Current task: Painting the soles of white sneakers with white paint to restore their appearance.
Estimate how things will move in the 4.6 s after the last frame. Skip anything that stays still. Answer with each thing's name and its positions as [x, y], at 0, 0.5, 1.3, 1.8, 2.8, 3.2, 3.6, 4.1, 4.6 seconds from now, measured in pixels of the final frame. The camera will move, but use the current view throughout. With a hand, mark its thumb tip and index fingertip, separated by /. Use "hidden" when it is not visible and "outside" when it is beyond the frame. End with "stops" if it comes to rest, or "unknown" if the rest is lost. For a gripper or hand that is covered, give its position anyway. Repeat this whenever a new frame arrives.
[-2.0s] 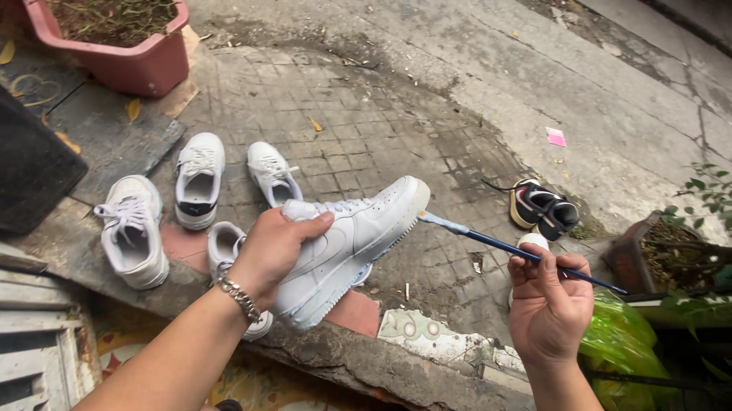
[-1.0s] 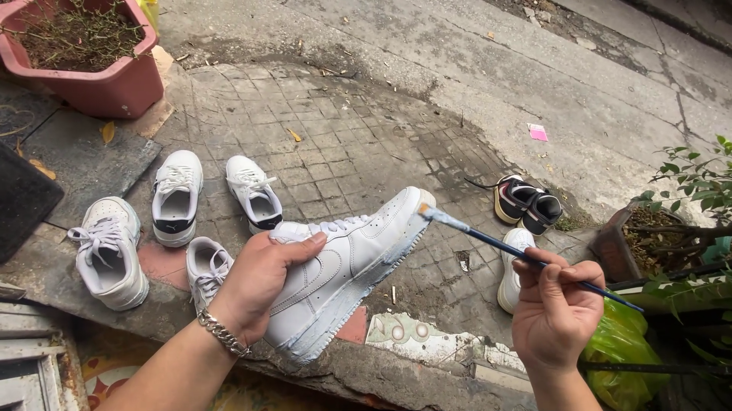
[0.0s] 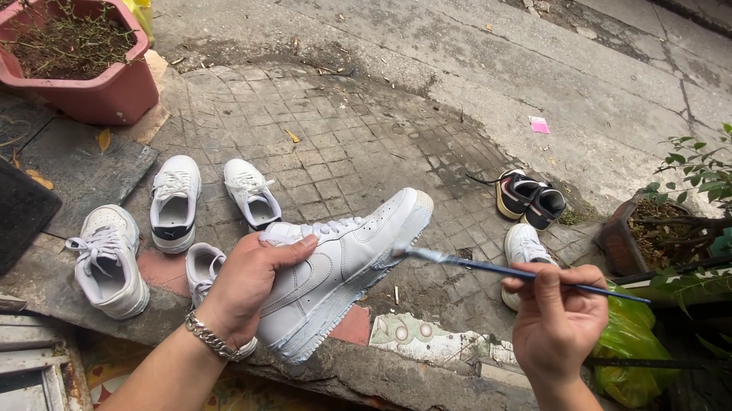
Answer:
white Nike sneaker: [339, 268] [342, 267] [341, 264] [339, 256] [279, 177] [281, 209] [329, 258] [333, 285] [329, 292]
blue-handled paintbrush: [520, 275] [544, 261] [531, 292] [533, 253] [365, 261] [472, 245] [532, 313] [561, 343] [551, 315]
left hand: [317, 243]/[326, 245] [318, 248]/[311, 252] [315, 246]/[305, 255] [304, 248]/[308, 239] [238, 199]/[237, 200] [252, 197]/[243, 194] [304, 241]/[292, 235] [306, 262]/[299, 252] [306, 274]/[290, 257]
right hand: [548, 272]/[562, 276] [578, 259]/[582, 269] [554, 289]/[570, 294] [567, 252]/[573, 266] [362, 257]/[366, 259] [495, 243]/[502, 249] [577, 319]/[593, 321] [604, 352]/[622, 355] [589, 313]/[608, 320]

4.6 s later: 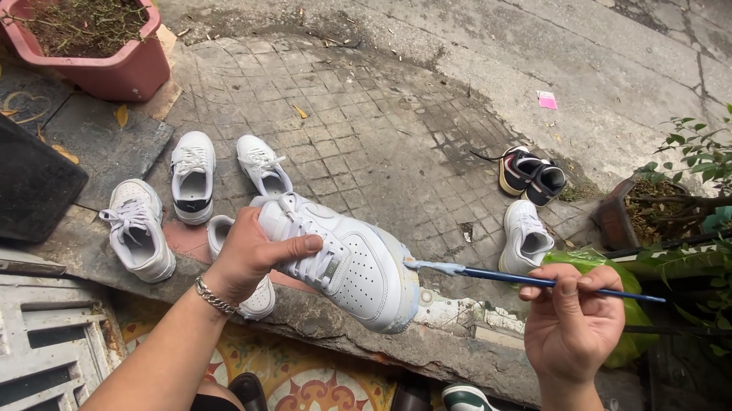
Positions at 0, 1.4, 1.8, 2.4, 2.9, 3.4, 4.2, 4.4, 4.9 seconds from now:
white Nike sneaker: [343, 260] [336, 257] [334, 236] [307, 179] [308, 191] [347, 234] [362, 251] stops
blue-handled paintbrush: [534, 282] [500, 277] [510, 248] [352, 241] [477, 244] [522, 254] [552, 269] [551, 271] [539, 263]
left hand: [323, 245]/[309, 231] [315, 243]/[311, 224] [316, 206]/[301, 212] [266, 182]/[260, 191] [281, 174]/[262, 196] [324, 207]/[324, 219] [342, 223]/[342, 231] [342, 223]/[342, 228] [336, 223]/[329, 228]
right hand: [566, 281]/[582, 287] [535, 267]/[540, 272] [540, 249]/[541, 254] [347, 241]/[350, 242] [501, 242]/[507, 247] [558, 265]/[574, 268] [582, 278]/[598, 284] [584, 279]/[601, 285] [578, 267]/[584, 273]

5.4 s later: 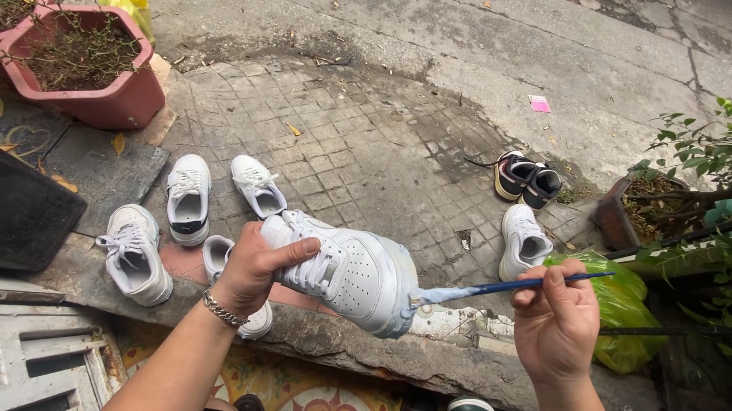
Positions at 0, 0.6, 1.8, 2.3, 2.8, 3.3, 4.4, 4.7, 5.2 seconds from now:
white Nike sneaker: [347, 272] [339, 285] [348, 160] [339, 185] stops
white Nike sneaker: [523, 241] [523, 241] [523, 241] [523, 241] [513, 246] [438, 320] [276, 253] [281, 259] [289, 257]
blue-handled paintbrush: [511, 285] [501, 290] [643, 243] [541, 240] [513, 233] hidden [359, 254] [386, 226] [398, 246]
left hand: [318, 244]/[317, 238] [320, 268]/[311, 257] [342, 151]/[324, 157] [352, 209]/[350, 201] [398, 320]/[403, 315] [411, 346]/[406, 351] [263, 191]/[258, 227] [261, 189]/[257, 225] [263, 182]/[240, 227]
right hand: [553, 272]/[560, 274] [533, 272]/[542, 274] [691, 267]/[689, 278] [539, 255]/[538, 248] [517, 257]/[515, 246] [506, 305]/[495, 287] [348, 257]/[348, 253] [393, 218]/[397, 216] [420, 236]/[427, 230]

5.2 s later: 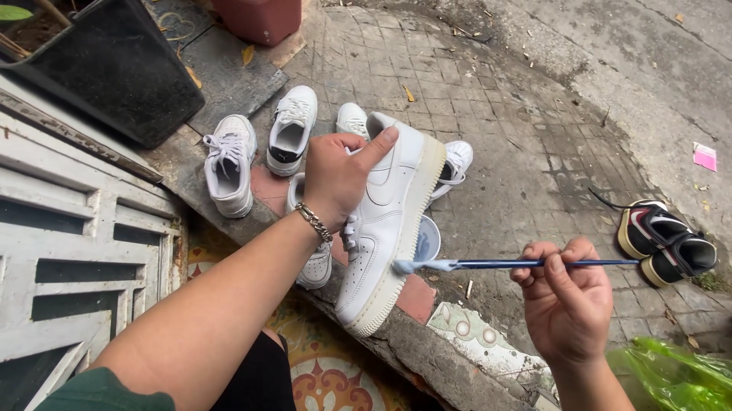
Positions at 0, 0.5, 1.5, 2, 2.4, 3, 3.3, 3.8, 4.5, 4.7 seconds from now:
white Nike sneaker: [389, 226] [386, 229] [379, 225] [380, 227] [381, 228] [390, 230] [389, 235] [389, 237] [375, 231] [374, 231]
blue-handled paintbrush: [517, 264] [533, 268] [527, 297] [545, 274] [541, 297] [529, 289] [530, 308] [534, 281] [437, 256] [454, 253]
left hand: [395, 131]/[353, 173] [385, 125]/[344, 169] [381, 125]/[344, 169] [386, 127]/[342, 170] [386, 125]/[346, 170] [400, 135]/[351, 178] [407, 144]/[357, 185] [410, 151]/[363, 189] [397, 149]/[369, 183] [394, 148]/[368, 182]
right hand: [554, 263]/[568, 260] [560, 280]/[580, 282] [560, 292]/[575, 294] [573, 274]/[588, 279] [576, 294]/[590, 297] [565, 284]/[580, 287] [565, 298]/[582, 301] [565, 279]/[580, 283] [430, 253]/[430, 258] [443, 249]/[448, 251]

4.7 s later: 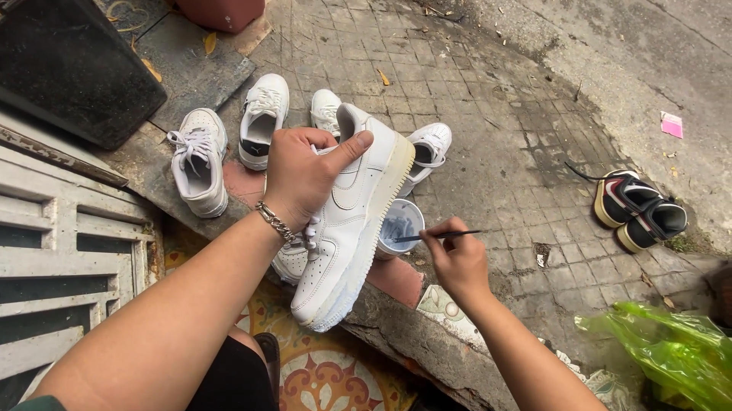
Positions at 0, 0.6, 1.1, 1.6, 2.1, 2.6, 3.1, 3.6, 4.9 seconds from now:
white Nike sneaker: [351, 219] [361, 237] [366, 251] [367, 255] [368, 252] [367, 249] [368, 249] [372, 253] [370, 233]
blue-handled paintbrush: [437, 236] [510, 235] [529, 262] [552, 251] [531, 269] [565, 252] [555, 283] [556, 260] [429, 243]
left hand: [367, 132]/[343, 169] [377, 139]/[332, 177] [381, 142]/[337, 183] [390, 150]/[340, 187] [389, 151]/[333, 186] [394, 158]/[341, 194] [393, 157]/[339, 192] [402, 168]/[347, 199] [363, 215]/[362, 206]
right hand: [426, 233]/[430, 235] [545, 237]/[560, 237] [559, 269]/[576, 276] [569, 263]/[589, 274] [562, 266]/[581, 273] [594, 254]/[615, 263] [586, 278]/[607, 286] [585, 260]/[605, 267] [417, 238]/[418, 243]

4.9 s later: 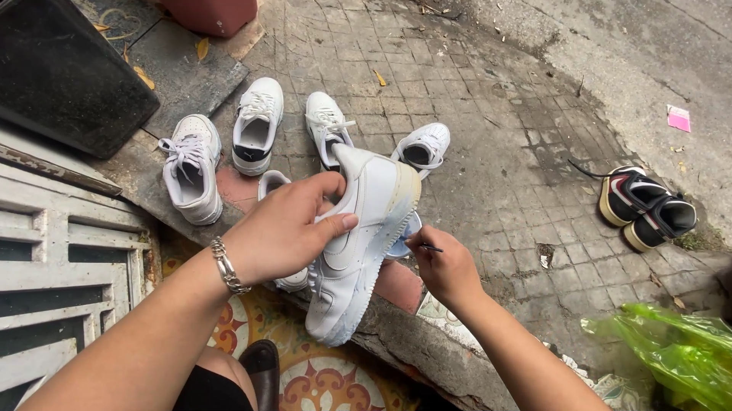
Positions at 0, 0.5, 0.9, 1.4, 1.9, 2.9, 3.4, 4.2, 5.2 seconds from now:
white Nike sneaker: [360, 240] [351, 233] [363, 263] [365, 281] [368, 283] [374, 279] [369, 291] [387, 264] [378, 218]
blue-handled paintbrush: [427, 247] [514, 224] [545, 237] [564, 262] [562, 295] [586, 272] [587, 285] [602, 288] [597, 249]
left hand: [353, 222]/[352, 212] [355, 177]/[351, 186] [388, 190]/[387, 205] [391, 199]/[397, 208] [392, 200]/[399, 210] [394, 208]/[399, 215] [388, 206]/[396, 215] [392, 224]/[380, 234] [365, 197]/[367, 190]
right hand: [413, 242]/[415, 247] [537, 217]/[545, 220] [580, 244]/[599, 249] [589, 275]/[611, 286] [595, 298]/[615, 308] [627, 270]/[647, 280] [630, 288]/[650, 297] [642, 300]/[669, 313] [627, 256]/[649, 268]

